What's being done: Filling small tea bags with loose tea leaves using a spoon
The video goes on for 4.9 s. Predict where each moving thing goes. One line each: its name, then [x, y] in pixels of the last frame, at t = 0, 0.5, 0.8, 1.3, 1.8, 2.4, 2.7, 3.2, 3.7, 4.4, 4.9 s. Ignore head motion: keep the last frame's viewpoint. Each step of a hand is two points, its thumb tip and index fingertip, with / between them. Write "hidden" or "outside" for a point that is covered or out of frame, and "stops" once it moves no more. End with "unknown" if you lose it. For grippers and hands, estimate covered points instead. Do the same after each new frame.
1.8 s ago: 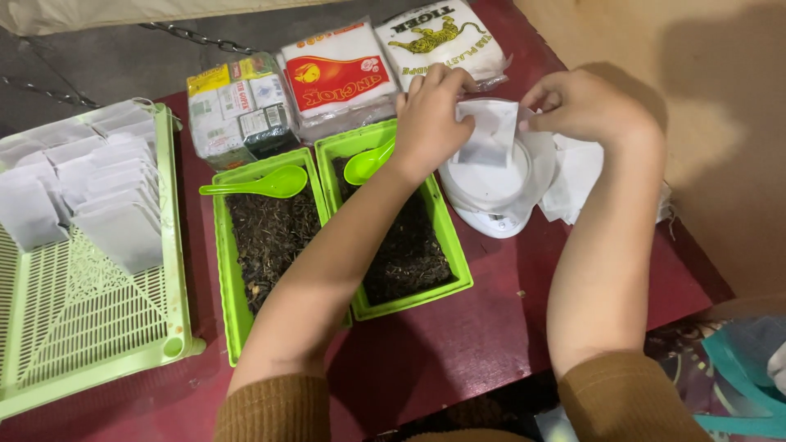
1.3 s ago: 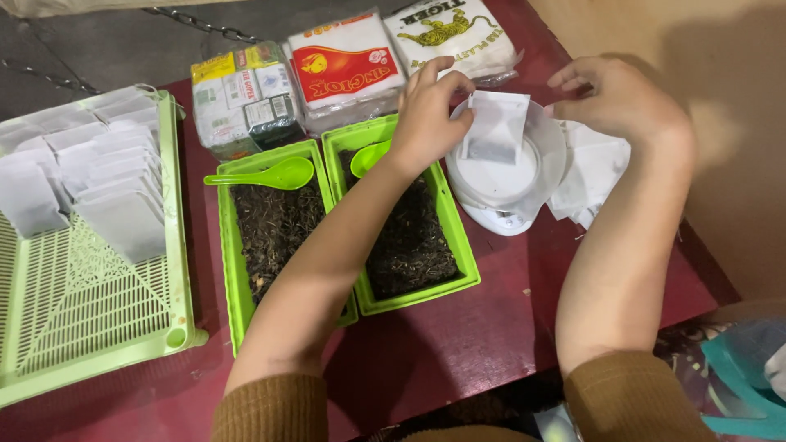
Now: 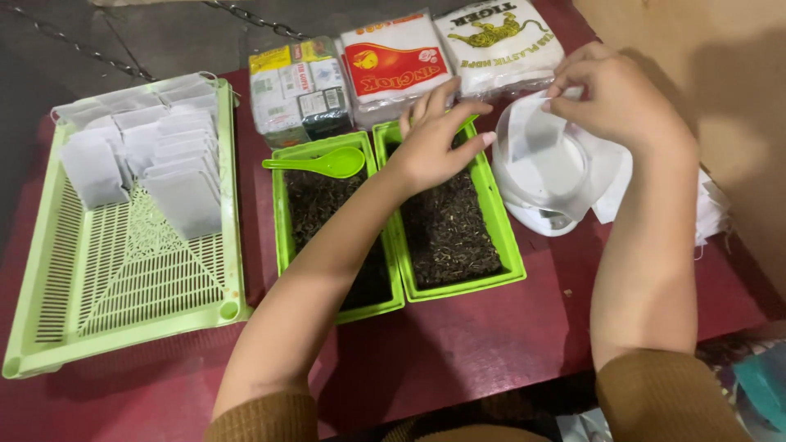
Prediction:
white tea bag: [538, 128] [427, 192] [347, 216] [193, 219] [143, 225] [179, 228] [184, 222] [183, 223] [182, 219] stops
left hand: [491, 137]/[492, 112] [416, 175]/[427, 149] [336, 211]/[339, 209] [178, 203]/[172, 199] [94, 226]/[119, 209] [140, 223]/[160, 213] [146, 217]/[164, 201] [143, 216]/[163, 206] [144, 209]/[158, 194] [140, 206]/[157, 190] [133, 207]/[158, 181]
right hand: [550, 108]/[559, 108] [427, 159]/[433, 153] [364, 205]/[370, 197] [229, 202]/[232, 193] [161, 207]/[163, 200] [190, 209]/[189, 202] [189, 201]/[193, 199] [184, 200]/[189, 198] [182, 197]/[188, 197] [187, 194]/[192, 190] [209, 177]/[205, 181]

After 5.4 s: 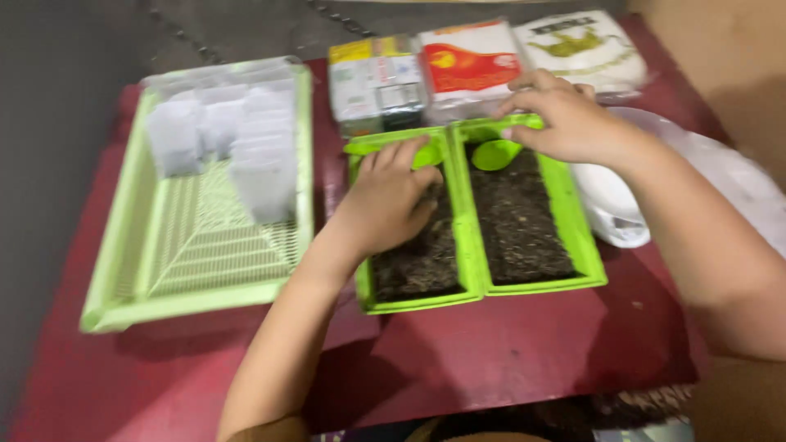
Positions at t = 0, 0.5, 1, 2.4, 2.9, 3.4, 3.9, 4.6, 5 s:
white drawstring tea bag: hidden hidden [735, 199] [481, 177] [442, 200] [459, 211] [456, 204] [465, 183] [468, 176]
left hand: [430, 208]/[435, 184] [686, 199]/[696, 182] [713, 189]/[724, 173] [481, 166]/[473, 160] [453, 192]/[435, 169] [450, 204]/[456, 187] [448, 189]/[445, 185] stops
right hand: [509, 134]/[497, 118] [746, 184]/[732, 176] [732, 194]/[736, 181] [503, 150]/[489, 120] [475, 182]/[456, 175] [489, 184]/[481, 184] [483, 191]/[477, 184] [486, 165]/[477, 162] [484, 166]/[485, 168]

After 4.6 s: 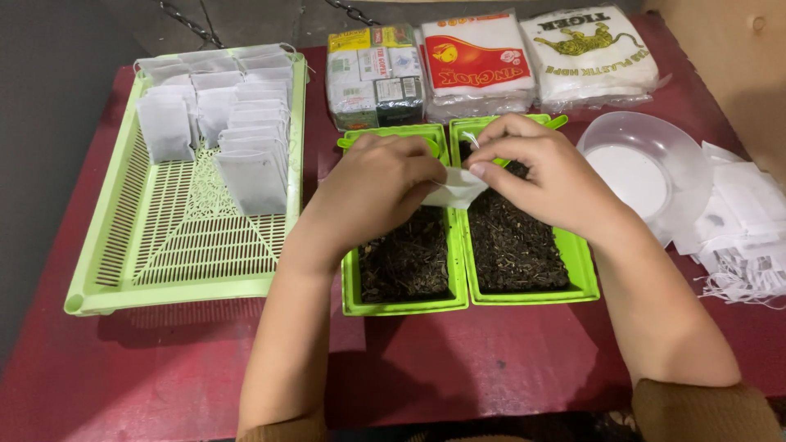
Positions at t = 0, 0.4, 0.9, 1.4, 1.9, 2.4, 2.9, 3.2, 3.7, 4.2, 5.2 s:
white drawstring tea bag: [454, 189] [459, 181] [439, 200] [446, 155] [449, 159] [443, 145] [461, 163] [462, 174] [468, 182] [435, 154] [432, 156]
green plastic spoon: [543, 129] [543, 129] [543, 129] [543, 129] [543, 129] [543, 129] [543, 129] [543, 129] [543, 129] [510, 147] [504, 153]
left hand: [433, 193]/[436, 191] [433, 198]/[438, 193] [430, 173]/[439, 173] [420, 189]/[426, 101] [429, 194]/[441, 141] [428, 177]/[431, 93] [457, 197]/[468, 99] [447, 203]/[482, 115] [465, 213]/[486, 131] [434, 181]/[454, 117] [446, 183]/[446, 123]
right hand: [477, 172]/[468, 167] [476, 172]/[477, 174] [470, 189]/[456, 162] [487, 165]/[485, 166] [488, 158]/[489, 160] [481, 160]/[484, 160] [473, 167]/[458, 165] [483, 172]/[468, 165] [469, 192]/[463, 183] [534, 142]/[526, 113] [538, 142]/[530, 126]

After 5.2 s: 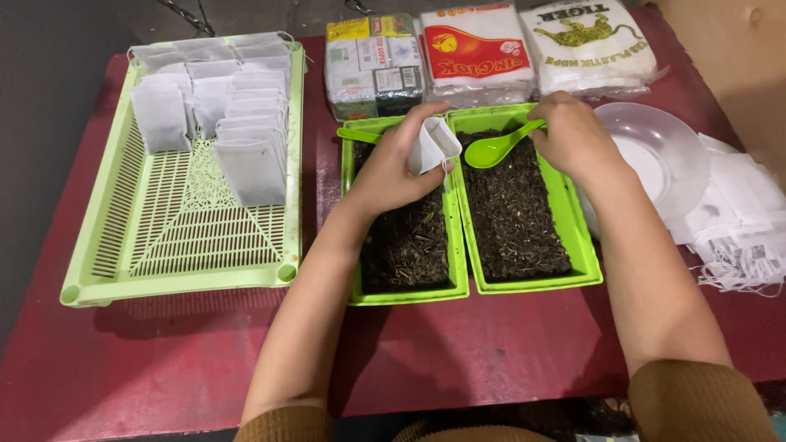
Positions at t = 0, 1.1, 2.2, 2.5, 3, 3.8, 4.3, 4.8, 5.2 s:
green plastic spoon: [504, 144] [506, 165] [500, 146] [500, 153] [500, 158] [505, 171] [514, 168] [528, 134] [525, 124]
right hand: [538, 132]/[530, 117] [512, 145]/[511, 125] [509, 135]/[503, 130] [510, 137]/[500, 132] [512, 141]/[500, 138] [507, 155]/[501, 160] [515, 145]/[510, 157] [549, 92]/[535, 113] [556, 79]/[536, 96]

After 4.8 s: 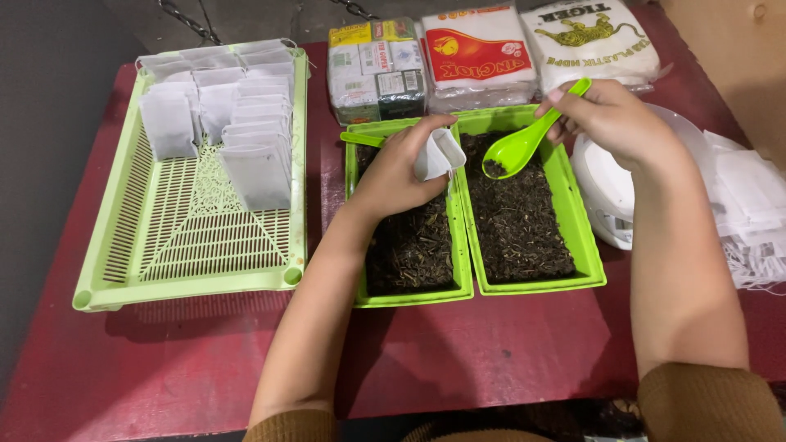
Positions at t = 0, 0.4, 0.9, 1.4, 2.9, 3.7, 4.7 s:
green plastic spoon: [531, 135] [527, 125] [507, 118] [502, 117] [513, 168] [533, 188] [534, 204]
right hand: [551, 93]/[537, 114] [557, 80]/[538, 97] [534, 89]/[522, 98] [523, 99]/[515, 102] [519, 153]/[511, 150] [541, 169]/[531, 179] [528, 185]/[529, 197]

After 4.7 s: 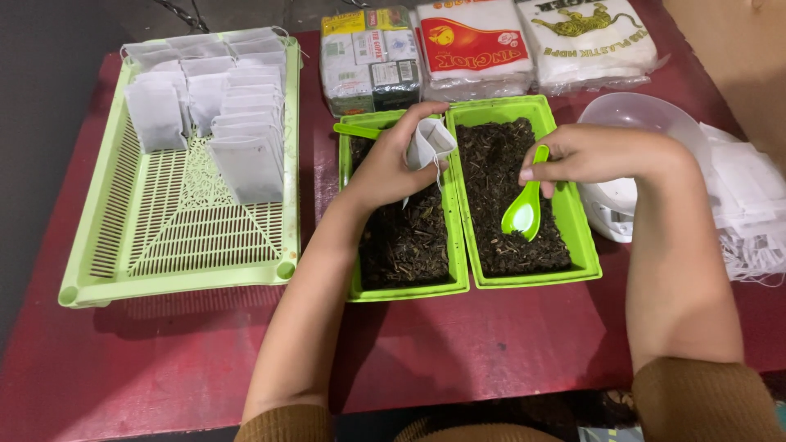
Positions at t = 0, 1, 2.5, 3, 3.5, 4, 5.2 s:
green plastic spoon: [529, 198] [520, 120] [490, 106] [488, 108] [479, 109] [471, 117] [509, 199]
right hand: [523, 178]/[524, 191] [547, 79]/[530, 92] [516, 93]/[505, 89] [512, 102]/[499, 93] [497, 121]/[487, 101] [485, 139]/[477, 124] [505, 184]/[499, 193]

